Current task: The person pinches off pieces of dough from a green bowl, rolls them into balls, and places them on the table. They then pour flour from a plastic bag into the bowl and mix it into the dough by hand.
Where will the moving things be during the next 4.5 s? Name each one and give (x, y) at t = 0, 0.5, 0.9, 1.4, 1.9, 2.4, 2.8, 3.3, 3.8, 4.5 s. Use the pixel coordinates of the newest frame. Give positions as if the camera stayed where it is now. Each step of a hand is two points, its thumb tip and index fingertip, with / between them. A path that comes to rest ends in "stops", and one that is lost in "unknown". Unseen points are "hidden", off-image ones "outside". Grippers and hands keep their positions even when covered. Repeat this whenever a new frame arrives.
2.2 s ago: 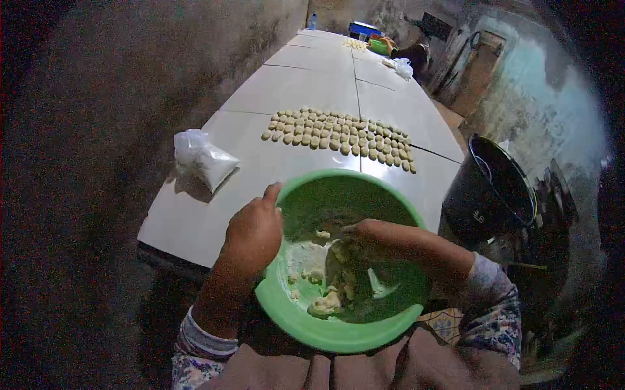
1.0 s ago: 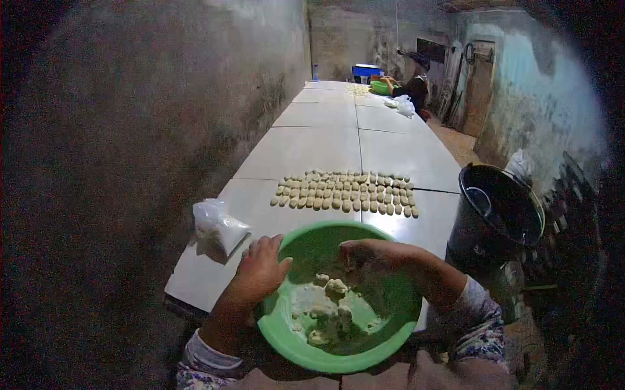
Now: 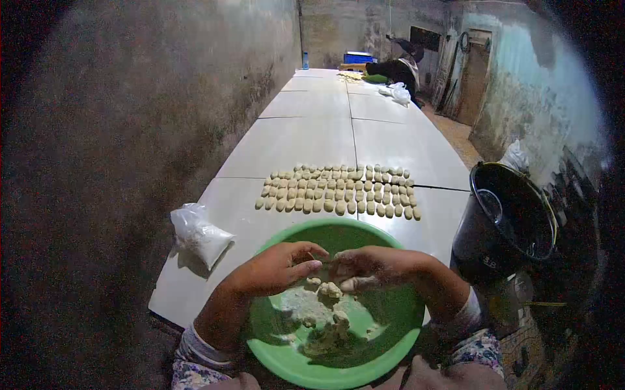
left hand: (318, 263)/(322, 256) (321, 282)/(325, 272) (318, 268)/(322, 260) (330, 262)/(329, 273) (333, 262)/(335, 274) (330, 253)/(334, 266) (335, 259)/(334, 274) (333, 285)/(332, 282) (330, 296)/(337, 288) (319, 231)/(324, 215)
right hand: (345, 288)/(329, 278) (340, 270)/(364, 275) (337, 263)/(332, 271) (340, 276)/(337, 265) (347, 267)/(339, 253) (343, 275)/(334, 256) (355, 244)/(353, 239) (351, 246)/(343, 236) (353, 240)/(362, 250) (344, 256)/(338, 245)

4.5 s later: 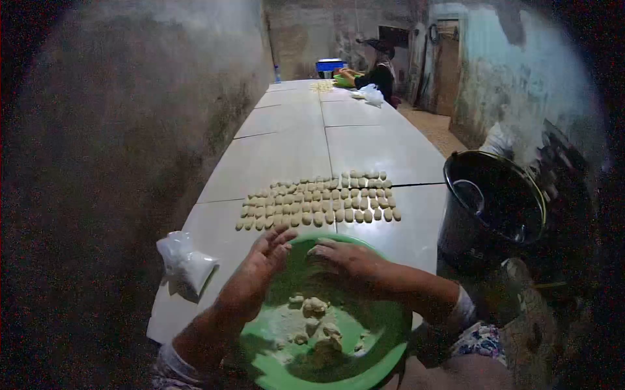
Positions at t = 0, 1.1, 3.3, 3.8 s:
left hand: (285, 250)/(292, 232) (296, 235)/(316, 249) (150, 315)/(187, 228) (204, 282)/(275, 252)
right hand: (317, 270)/(311, 259) (318, 286)/(309, 227) (182, 317)/(189, 232) (231, 287)/(244, 221)

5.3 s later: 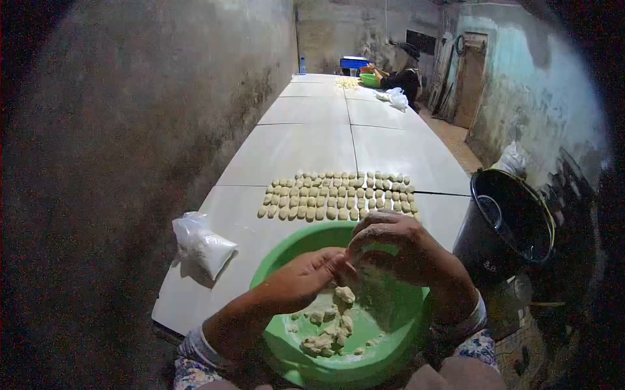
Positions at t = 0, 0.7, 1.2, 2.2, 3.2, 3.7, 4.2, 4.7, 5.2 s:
small oval dough piece: (350, 257) (343, 255) (338, 260) (337, 249) (337, 257) stops
left hand: (339, 253)/(358, 260) (343, 256)/(340, 270) (339, 255)/(342, 273) (341, 265)/(343, 262) (336, 266)/(334, 275) (334, 262)/(337, 276) (332, 255)/(333, 262) (336, 269)/(343, 271) (345, 271)/(350, 277)
right hand: (364, 261)/(355, 245) (348, 260)/(346, 258) (347, 248)/(354, 260) (347, 248)/(343, 236) (356, 255)/(338, 239) (347, 262)/(338, 247) (345, 266)/(335, 246) (344, 245)/(339, 256) (339, 255)/(336, 259)

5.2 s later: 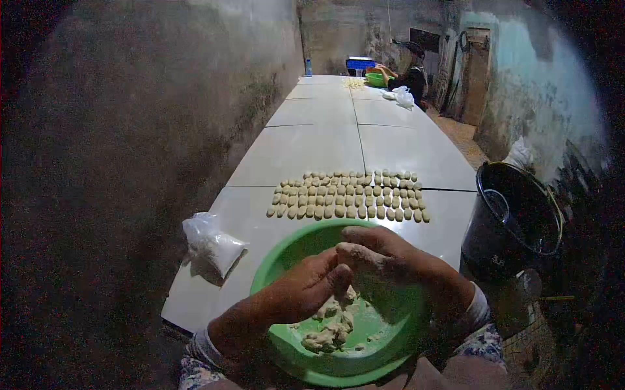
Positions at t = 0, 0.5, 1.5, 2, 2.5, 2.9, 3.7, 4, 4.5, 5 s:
small oval dough piece: (341, 251) (341, 241) (426, 193) stops
rough dough lump: (349, 295) (349, 295) (349, 295) (349, 295) (349, 295) (336, 283) (332, 249) (329, 254) (326, 254) (331, 265)
left hand: (348, 262)/(355, 270) (337, 249)/(346, 253) (308, 227)/(307, 219) (311, 231)/(308, 223) (314, 239)/(312, 229) (316, 243)/(313, 231) (328, 254)/(339, 253) (330, 264)/(338, 259) (330, 254)/(336, 263) (329, 270)/(330, 277)
right hand: (343, 248)/(340, 252) (343, 257)/(345, 242) (428, 185)/(431, 186) (429, 187)/(430, 186) (378, 186)/(375, 181) (345, 287)/(337, 282) (341, 263)/(334, 246) (341, 270)/(337, 252) (339, 256)/(339, 253) (339, 272)/(345, 260)

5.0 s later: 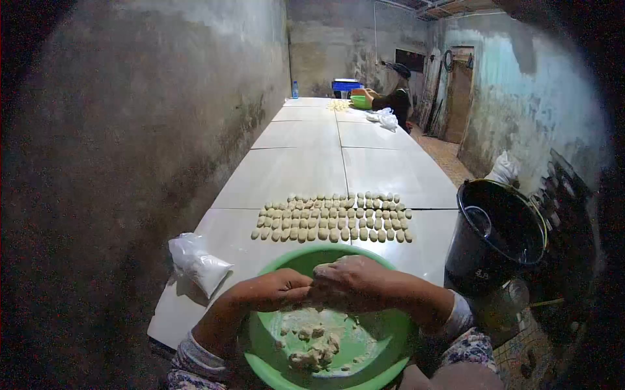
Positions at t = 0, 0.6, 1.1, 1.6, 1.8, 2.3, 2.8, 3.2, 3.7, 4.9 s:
rough dough lump: (313, 286) (319, 291) (314, 276) (312, 286) (319, 278) (321, 284) (309, 274) (304, 272) (309, 269) (311, 270)
left hand: (313, 290)/(314, 297) (314, 295)/(298, 305) (310, 284)/(317, 279) (307, 296)/(305, 304) (304, 305)/(311, 310) (316, 294)/(323, 290) (307, 286)/(320, 280) (307, 283)/(317, 279) (304, 286)/(320, 276) (308, 276)/(312, 269)
right hand: (322, 292)/(327, 281) (334, 306)/(329, 295) (323, 274)/(318, 267) (321, 283)/(322, 289) (323, 284)/(320, 278) (323, 275)/(321, 250) (322, 279)/(314, 272) (322, 281)/(310, 271) (326, 286)/(311, 272) (324, 278)/(321, 266)

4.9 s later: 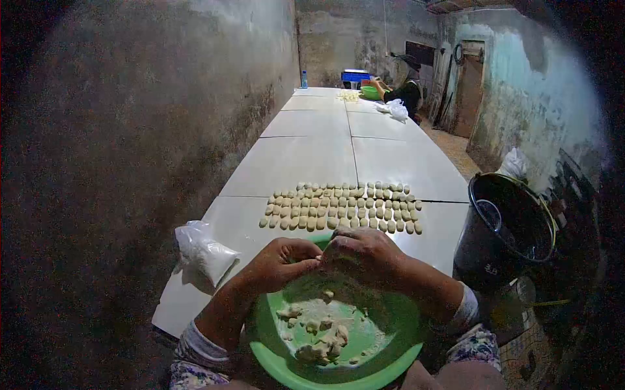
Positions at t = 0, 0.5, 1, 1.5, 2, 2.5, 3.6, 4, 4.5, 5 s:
rough dough lump: (320, 258) (321, 260) (317, 264) (324, 263) (324, 267) (324, 271) (327, 261) (328, 257) (324, 256) (327, 264)
left hand: (317, 265)/(321, 258) (317, 266)/(324, 254) (319, 270)/(329, 260) (320, 275)/(334, 260) (314, 278)/(325, 265) (330, 279)/(334, 268) (327, 270)/(330, 263) (322, 260)/(325, 271) (326, 262)/(329, 262) (328, 268)/(326, 267)
right hand: (333, 267)/(331, 254) (334, 264)/(334, 258) (332, 274)/(320, 262) (339, 270)/(327, 258) (337, 276)/(331, 270) (331, 280)/(339, 265) (329, 260)/(336, 260) (333, 277)/(335, 264) (336, 255)/(337, 252) (337, 266)/(341, 255)

